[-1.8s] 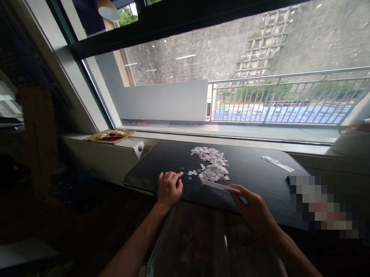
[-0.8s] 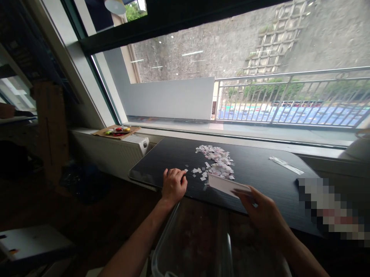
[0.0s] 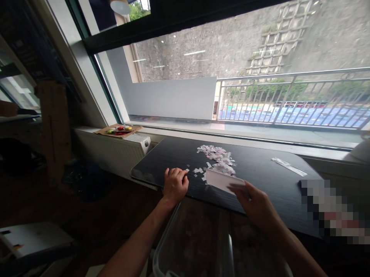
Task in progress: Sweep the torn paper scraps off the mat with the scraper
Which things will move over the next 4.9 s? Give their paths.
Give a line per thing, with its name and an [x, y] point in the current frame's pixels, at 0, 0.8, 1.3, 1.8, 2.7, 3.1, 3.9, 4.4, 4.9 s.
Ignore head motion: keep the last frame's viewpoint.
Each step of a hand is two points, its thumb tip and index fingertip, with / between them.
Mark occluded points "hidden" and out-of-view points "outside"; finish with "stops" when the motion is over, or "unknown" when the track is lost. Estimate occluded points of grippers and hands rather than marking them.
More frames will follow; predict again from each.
white flat plastic scraper: [225, 182] [227, 176] [230, 183] [250, 182] [224, 189] [230, 192] [221, 190] [219, 189] [218, 196]
right hand: [236, 188]/[229, 185] [236, 183]/[230, 180] [241, 189]/[235, 186] [254, 191]/[251, 186] [235, 195]/[229, 189] [237, 202]/[233, 195] [228, 196]/[227, 192] [226, 193]/[225, 189] [227, 196]/[223, 193]

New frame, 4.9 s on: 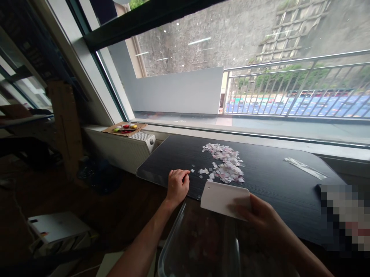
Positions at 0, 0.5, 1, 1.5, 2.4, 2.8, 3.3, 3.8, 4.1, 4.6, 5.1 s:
white flat plastic scraper: [225, 200] [223, 197] [232, 183] [248, 184] [251, 186] [242, 186] [295, 213] [300, 215] [301, 217] [306, 214] [290, 215]
left hand: [187, 175]/[192, 174] [186, 175]/[190, 174] [185, 175]/[189, 173] [187, 176]/[191, 174] [189, 178]/[192, 176] [189, 179]/[192, 176] [200, 195]/[206, 190] [204, 207]/[212, 202] [210, 206]/[219, 201] [223, 196]/[231, 189] [219, 195]/[221, 188]
right hand: [234, 202]/[231, 197] [232, 201]/[229, 198] [240, 192]/[237, 186] [254, 191]/[250, 184] [263, 194]/[259, 191] [259, 194]/[254, 191] [308, 222]/[302, 217] [311, 223]/[304, 217] [312, 223]/[305, 220] [318, 226]/[312, 220] [310, 227]/[301, 221]

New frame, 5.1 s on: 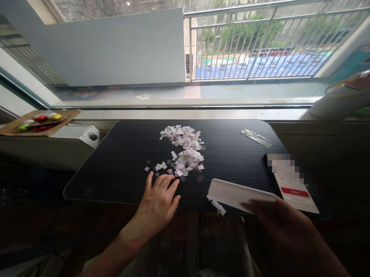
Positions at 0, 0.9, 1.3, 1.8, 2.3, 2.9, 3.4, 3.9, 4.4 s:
white flat plastic scraper: [241, 198] [252, 202] [249, 204] [236, 187] [198, 173] [204, 175] [225, 188] [225, 190] [209, 195]
left hand: [177, 192]/[180, 182] [181, 209]/[189, 195] [178, 208]/[186, 195] [182, 197]/[184, 179] [167, 198]/[169, 182] [167, 197]/[171, 182] [150, 193]/[153, 178] [147, 200]/[154, 191] [145, 203]/[151, 193]
right hand: [256, 207]/[249, 202] [260, 207]/[258, 204] [259, 208]/[255, 207] [244, 195]/[241, 192] [209, 178]/[203, 173] [213, 182]/[211, 177] [235, 197]/[234, 190] [226, 202]/[226, 193] [213, 205]/[212, 198]

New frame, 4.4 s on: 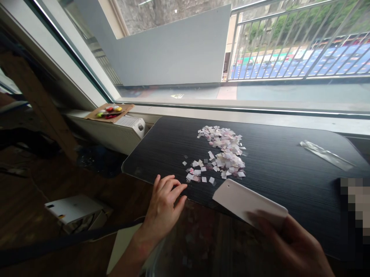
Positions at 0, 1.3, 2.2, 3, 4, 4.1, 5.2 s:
white flat plastic scraper: [250, 206] [243, 184] [235, 195] [231, 203] [226, 179] [231, 178] [242, 191]
left hand: [182, 194]/[188, 187] [186, 196]/[193, 188] [178, 197]/[186, 188] [177, 197]/[185, 188] [186, 193]/[195, 182] [188, 193]/[196, 184] [187, 196]/[192, 185]
right hand: [256, 219]/[253, 210] [255, 195]/[252, 188] [243, 204]/[240, 197] [241, 212]/[237, 206] [239, 188]/[240, 188] [238, 188]/[240, 188] [251, 200]/[246, 194]

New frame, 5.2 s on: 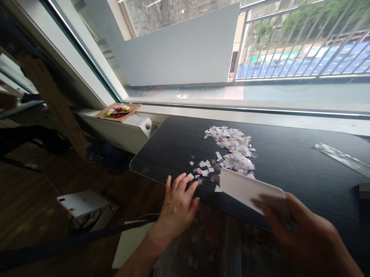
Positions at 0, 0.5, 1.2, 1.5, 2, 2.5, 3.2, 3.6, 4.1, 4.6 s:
white flat plastic scraper: [252, 194] [335, 240] [328, 239] [243, 186] [215, 182] [226, 188] [225, 188] [220, 185] [223, 193] [214, 172]
left hand: [194, 196]/[199, 185] [194, 198]/[200, 186] [195, 198]/[201, 187] [188, 198]/[195, 187] [178, 197]/[186, 187] [177, 196]/[183, 185] [173, 193]/[180, 183] [171, 191]/[177, 182] [175, 186]/[187, 177] [177, 190]/[186, 182]
right hand: [262, 204]/[256, 197] [356, 260]/[353, 252] [343, 251]/[336, 246] [253, 198]/[250, 192] [227, 191]/[226, 192] [235, 193]/[233, 191] [234, 194]/[232, 191] [229, 192]/[228, 192] [234, 198]/[231, 194] [224, 180]/[227, 184]

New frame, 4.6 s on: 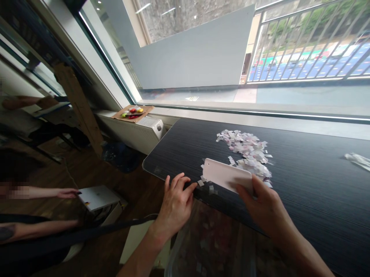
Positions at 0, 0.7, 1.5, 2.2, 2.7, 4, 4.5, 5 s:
white flat plastic scraper: [227, 177] [237, 199] [229, 190] [241, 192] [244, 197] [240, 200] [247, 204] [231, 196]
left hand: [188, 192]/[197, 185] [182, 195]/[191, 187] [182, 195]/[190, 187] [182, 195]/[191, 187] [183, 195]/[191, 186] [183, 197]/[192, 189] [185, 198]/[193, 189] [191, 198]/[198, 190]
right hand: [239, 186]/[242, 191] [245, 205]/[243, 205] [238, 194]/[238, 197] [254, 199]/[250, 196] [253, 205]/[249, 199] [252, 207]/[246, 202] [263, 215]/[259, 211] [253, 209]/[243, 206]

